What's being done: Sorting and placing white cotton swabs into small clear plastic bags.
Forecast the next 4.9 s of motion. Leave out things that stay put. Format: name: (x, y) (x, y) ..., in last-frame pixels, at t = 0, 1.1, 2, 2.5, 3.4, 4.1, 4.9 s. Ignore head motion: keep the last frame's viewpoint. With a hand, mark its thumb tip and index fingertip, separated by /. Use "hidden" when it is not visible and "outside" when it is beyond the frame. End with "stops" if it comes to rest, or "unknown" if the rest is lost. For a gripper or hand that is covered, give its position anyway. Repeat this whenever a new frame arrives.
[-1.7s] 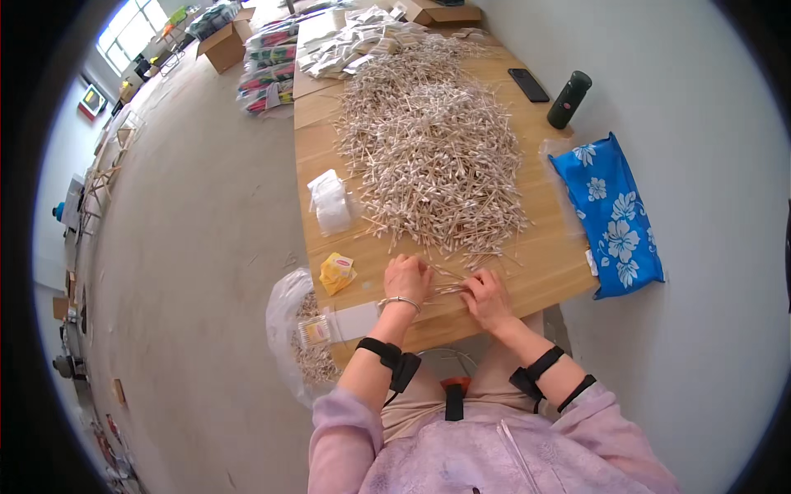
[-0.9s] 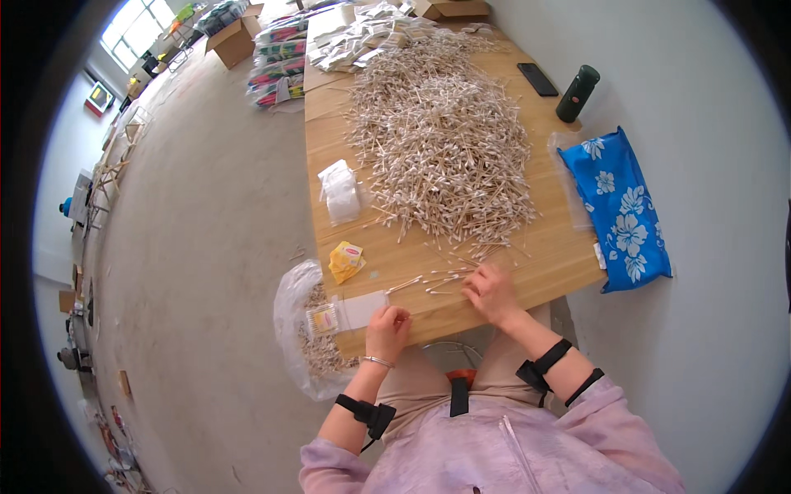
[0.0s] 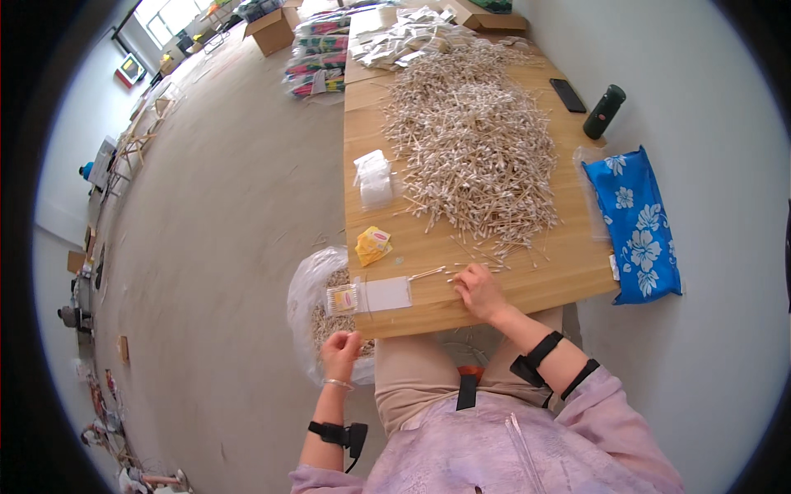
left hand: (359, 332)/(358, 336) (418, 274)/(421, 269) (414, 300)/(417, 302) (348, 349)/(344, 334) (436, 304)/(434, 293) (445, 295)/(444, 285) (447, 301)/(442, 280)
right hand: (455, 287)/(455, 282) (426, 289)/(428, 289) (427, 309)/(426, 315) (449, 302)/(453, 296) (480, 280)/(478, 268) (482, 272)/(483, 265) (491, 265)/(490, 257)

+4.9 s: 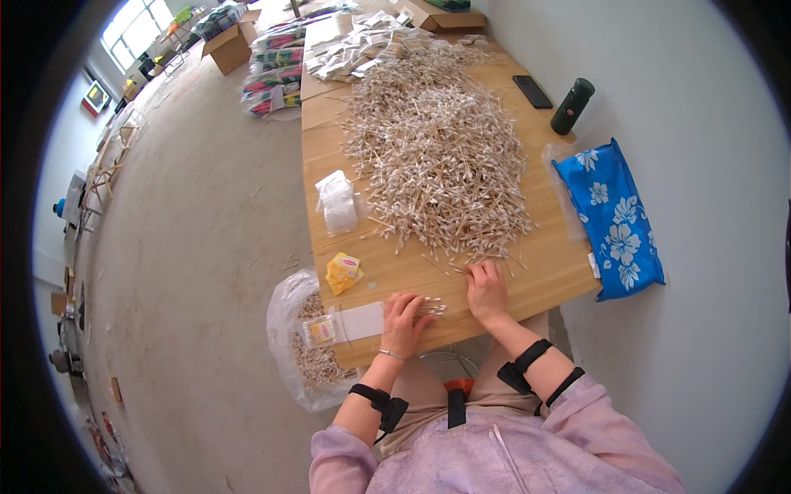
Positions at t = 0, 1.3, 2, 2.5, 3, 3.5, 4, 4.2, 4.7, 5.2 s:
bunch of white cotton swabs: (430, 306) (418, 303) (420, 305) (419, 303) (412, 304) (407, 302) (403, 304) (407, 303) (415, 301) (404, 307)
left hand: (428, 319)/(421, 298) (423, 319)/(399, 284) (418, 326)/(396, 289) (422, 319)/(396, 281) (401, 304)/(384, 283) (384, 302)/(376, 283) (379, 300)/(380, 282) (404, 304)/(389, 281) (430, 328)/(411, 290) (397, 305)/(374, 282)
right hand: (469, 276)/(467, 269) (435, 292)/(429, 284) (430, 264)/(427, 262) (458, 276)/(448, 267) (428, 291)/(423, 269) (421, 313)/(418, 277) (417, 295)/(413, 272) (451, 286)/(449, 263) (473, 271)/(475, 267) (419, 289)/(412, 284)

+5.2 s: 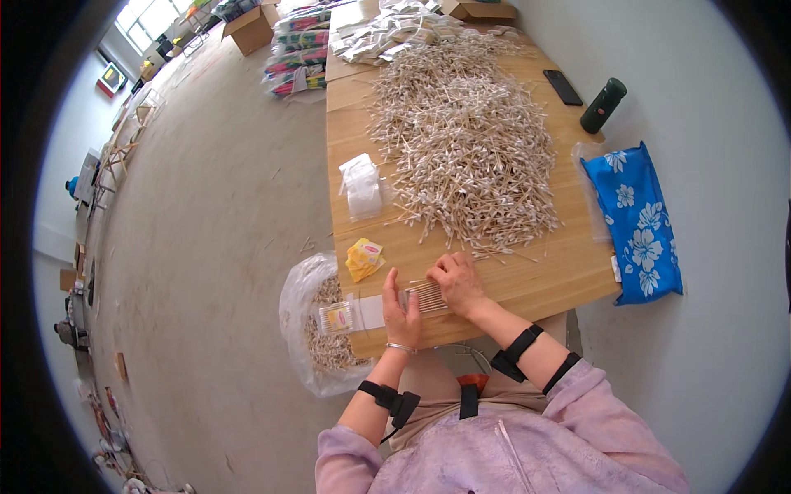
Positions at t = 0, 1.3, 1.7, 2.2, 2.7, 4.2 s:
left hand: (417, 295)/(396, 269) (390, 288)/(392, 269) unknown
right hand: (440, 279)/(434, 274) (440, 298)/(434, 274) (436, 286)/(434, 263) (426, 318)/(434, 278) (424, 328)/(434, 277) (427, 325)/(432, 277)

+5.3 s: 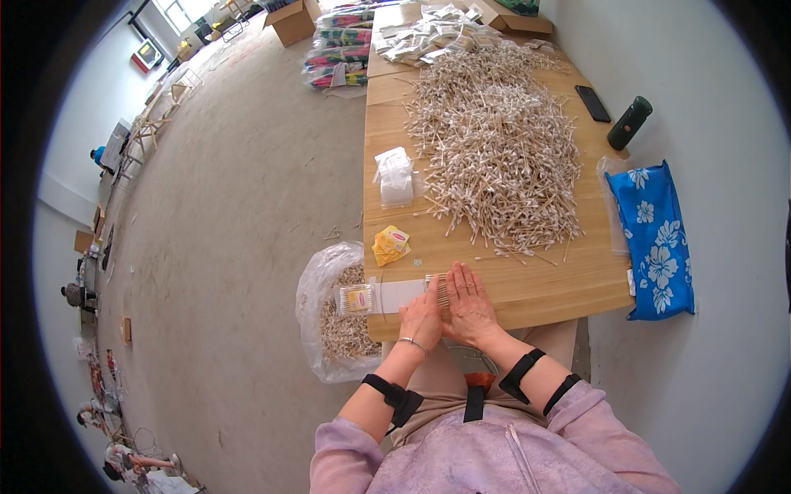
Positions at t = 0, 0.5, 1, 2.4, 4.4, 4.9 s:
bunch of white cotton swabs: (441, 290) (442, 294) (436, 295) (437, 301) (406, 298) (404, 297)
left hand: (437, 310)/(434, 277) (438, 307)/(433, 279) (427, 297)/(423, 274) (429, 288)/(425, 285) (391, 282)/(386, 264) (391, 284)/(385, 266)

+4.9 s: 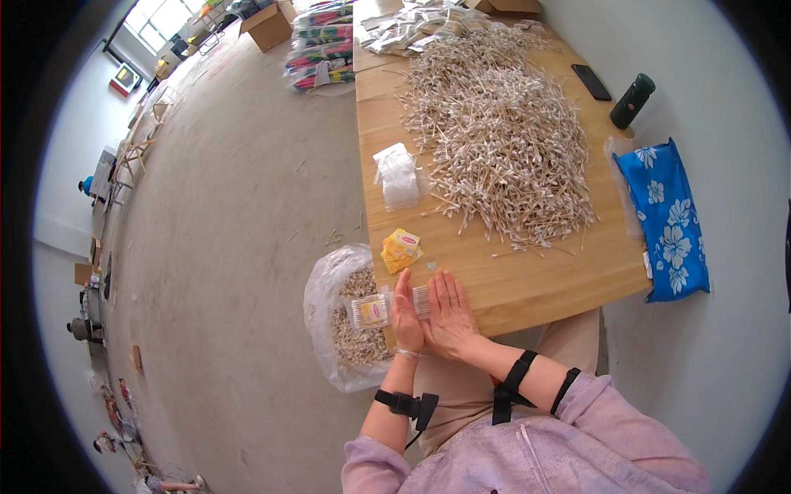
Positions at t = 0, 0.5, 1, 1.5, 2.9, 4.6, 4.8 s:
bunch of white cotton swabs: hidden hidden hidden hidden hidden (476, 266) (478, 284)
left hand: (407, 289)/(398, 270) (396, 294)/(387, 276) (362, 298)/(356, 283) (364, 296)/(369, 283) (395, 290)/(383, 274) (466, 277)/(466, 270) (465, 288)/(468, 282)

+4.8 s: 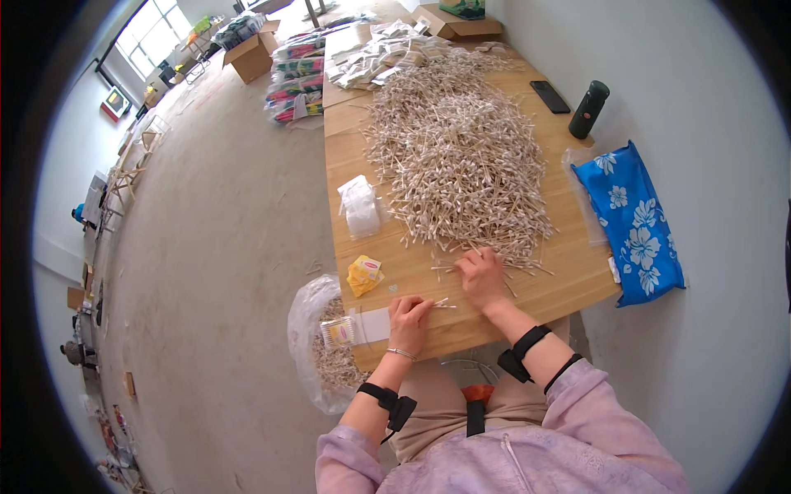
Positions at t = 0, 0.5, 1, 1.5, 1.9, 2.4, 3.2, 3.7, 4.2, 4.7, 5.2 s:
bunch of white cotton swabs: (440, 304) (430, 301) (433, 304) (432, 304) (431, 305) (433, 301) (436, 297) (438, 296) (421, 302) (421, 305) (428, 302)
left hand: (428, 309)/(431, 303) (411, 283)/(409, 266) (421, 289)/(425, 281) (416, 298)/(414, 289) (416, 299)/(411, 288) (428, 312)/(423, 295) (433, 310)/(421, 283) (432, 309)/(422, 284) (408, 305)/(399, 282) (402, 301)/(394, 280) (390, 290)/(387, 271)
right hand: (461, 270)/(456, 266) (450, 294)/(442, 290) (451, 293)/(445, 289) (464, 284)/(457, 282) (465, 279)/(463, 270) (460, 279)/(462, 263) (482, 288)/(473, 278) (475, 271)/(474, 272) (429, 320)/(433, 284) (426, 335)/(430, 291) (440, 303)/(451, 267)

